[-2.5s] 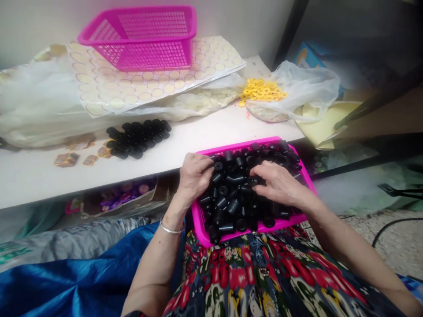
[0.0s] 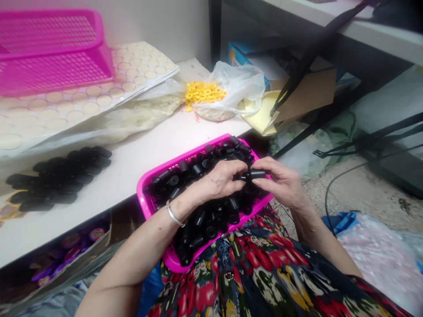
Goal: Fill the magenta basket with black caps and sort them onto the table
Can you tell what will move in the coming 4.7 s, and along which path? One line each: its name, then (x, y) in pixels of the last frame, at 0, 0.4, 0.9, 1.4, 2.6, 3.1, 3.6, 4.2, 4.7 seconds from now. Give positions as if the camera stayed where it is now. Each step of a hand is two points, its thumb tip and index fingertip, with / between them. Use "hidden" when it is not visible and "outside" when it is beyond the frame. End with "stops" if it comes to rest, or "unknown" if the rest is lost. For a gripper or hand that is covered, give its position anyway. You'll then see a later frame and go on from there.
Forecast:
black cylindrical cap: (258, 174) (251, 170) (261, 164) (256, 173) hidden hidden hidden hidden hidden
black cylindrical cap: hidden hidden hidden hidden hidden (262, 187) (261, 185) (268, 181) (263, 178)
left hand: (243, 184)/(247, 178) (245, 191)/(244, 181) (246, 189)/(251, 181) (245, 187)/(252, 159) (220, 181)/(211, 152) unknown
right hand: (255, 181)/(252, 171) (249, 177)/(249, 166) (259, 171)/(258, 160) (255, 179)/(251, 165) (231, 191)/(223, 167) (269, 192)/(266, 180) (262, 191)/(258, 180) (269, 189)/(265, 173) (264, 188)/(260, 170)

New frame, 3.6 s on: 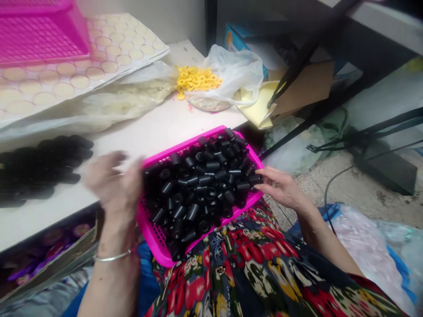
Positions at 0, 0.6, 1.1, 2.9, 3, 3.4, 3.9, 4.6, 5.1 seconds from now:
black cylindrical cap: hidden hidden hidden hidden hidden hidden (235, 159) (226, 161) (221, 162)
right hand: (257, 186)/(253, 175) (264, 184)/(260, 168) (259, 183)/(256, 164) (228, 157)/(228, 147) (228, 159)/(225, 153) (231, 163)/(222, 157) (233, 165)/(230, 158) (225, 168)/(226, 155) (220, 169)/(222, 159)

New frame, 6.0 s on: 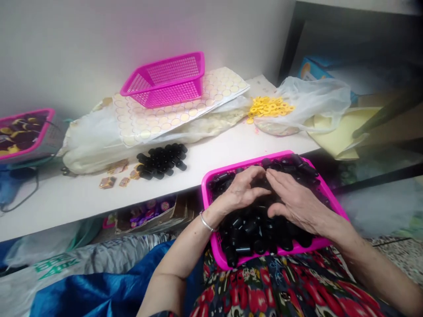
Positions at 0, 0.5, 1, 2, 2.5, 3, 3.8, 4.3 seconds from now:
left hand: (273, 192)/(269, 176) (180, 170)/(173, 168) (187, 160)/(157, 163) (181, 156)/(149, 161) (254, 195)/(251, 191) (247, 192)/(249, 191) (273, 198)/(284, 203) (289, 208)/(292, 200)
right hand: (266, 208)/(266, 175) (306, 191)/(298, 188) (300, 194)/(298, 190) (308, 195)/(304, 192) (294, 203)/(284, 197) (297, 205)/(289, 201) (299, 202)/(299, 187) (309, 201)/(304, 186)

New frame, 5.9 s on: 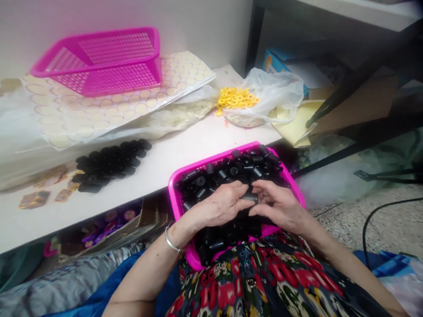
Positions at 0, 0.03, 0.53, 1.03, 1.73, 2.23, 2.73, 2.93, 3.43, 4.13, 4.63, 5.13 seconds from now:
black cylindrical cap: (250, 198) (249, 199) (160, 171) (126, 176) hidden hidden hidden hidden hidden hidden hidden hidden
black cylindrical cap: hidden hidden hidden (247, 162) (256, 168) (260, 174) (255, 173) (252, 173) (251, 176) (251, 174) (251, 175) (248, 173)
black cylindrical cap: hidden hidden hidden hidden hidden hidden (230, 167) (232, 171) (232, 171) (231, 172) (232, 173) (238, 178)
left hand: (256, 203)/(256, 204) (255, 206)/(254, 210) (163, 177)/(156, 173) (139, 175)/(130, 178) (219, 174)/(226, 174) (232, 179)/(234, 174) (228, 165)/(228, 164) (231, 170)/(230, 165) (232, 172)/(230, 166) (230, 174)/(229, 167) (230, 174)/(229, 168) (237, 179)/(239, 174)
right hand: (249, 211)/(248, 187) (248, 212)/(248, 188) (241, 168)/(237, 162) (249, 165)/(245, 157) (259, 167)/(257, 160) (263, 172)/(261, 167) (260, 175)/(258, 165) (256, 179)/(253, 168) (257, 183)/(251, 173) (256, 181)/(250, 171) (256, 181)/(250, 172) (242, 185)/(241, 168)

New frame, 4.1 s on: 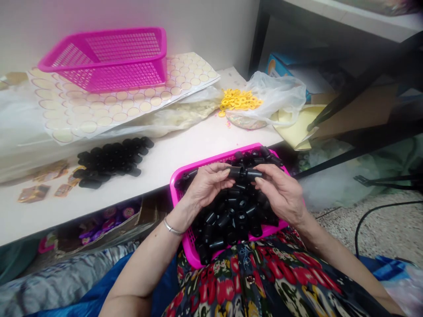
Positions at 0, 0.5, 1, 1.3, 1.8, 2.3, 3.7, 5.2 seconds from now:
black cylindrical cap: (235, 172) (235, 172) (241, 178) (237, 184) (170, 179) (124, 176) hidden hidden
left hand: (233, 173)/(232, 167) (233, 173)/(232, 168) (240, 178)/(242, 174) (235, 182)/(238, 182) unknown
right hand: (259, 181)/(254, 171) (259, 181)/(253, 172) (245, 185)/(244, 168) (234, 192)/(233, 178) (247, 175)/(247, 169) (258, 177)/(255, 174) (256, 178)/(259, 168) (253, 187)/(253, 178)

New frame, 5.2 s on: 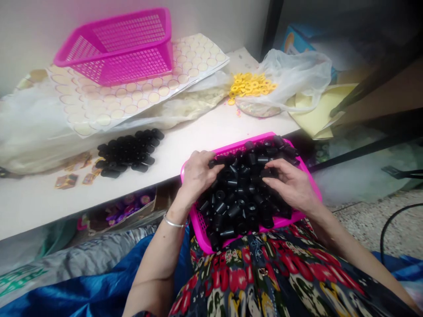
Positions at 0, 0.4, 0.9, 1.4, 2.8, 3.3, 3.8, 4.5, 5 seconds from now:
black cylindrical cap: (267, 173) (260, 163) (251, 159) (253, 166) hidden hidden hidden hidden hidden
black cylindrical cap: hidden (225, 162) (232, 169) (233, 172) (131, 176) (130, 169) (127, 176) (138, 175) (184, 180)
left hand: (222, 166)/(218, 164) (236, 167)/(234, 153) (243, 176)/(243, 157) (243, 178)/(244, 160) (143, 169)/(135, 174) (137, 172)/(131, 172) (137, 171)/(129, 174) (154, 165)/(143, 164) (198, 181)/(188, 173)
right hand: (265, 179)/(265, 169) (257, 168)/(258, 157) (249, 166)/(248, 154) (253, 170)/(247, 159) (264, 165)/(263, 155) (248, 173)/(243, 172) (242, 179)/(236, 176) (244, 183)/(241, 182) (243, 183)/(239, 182)

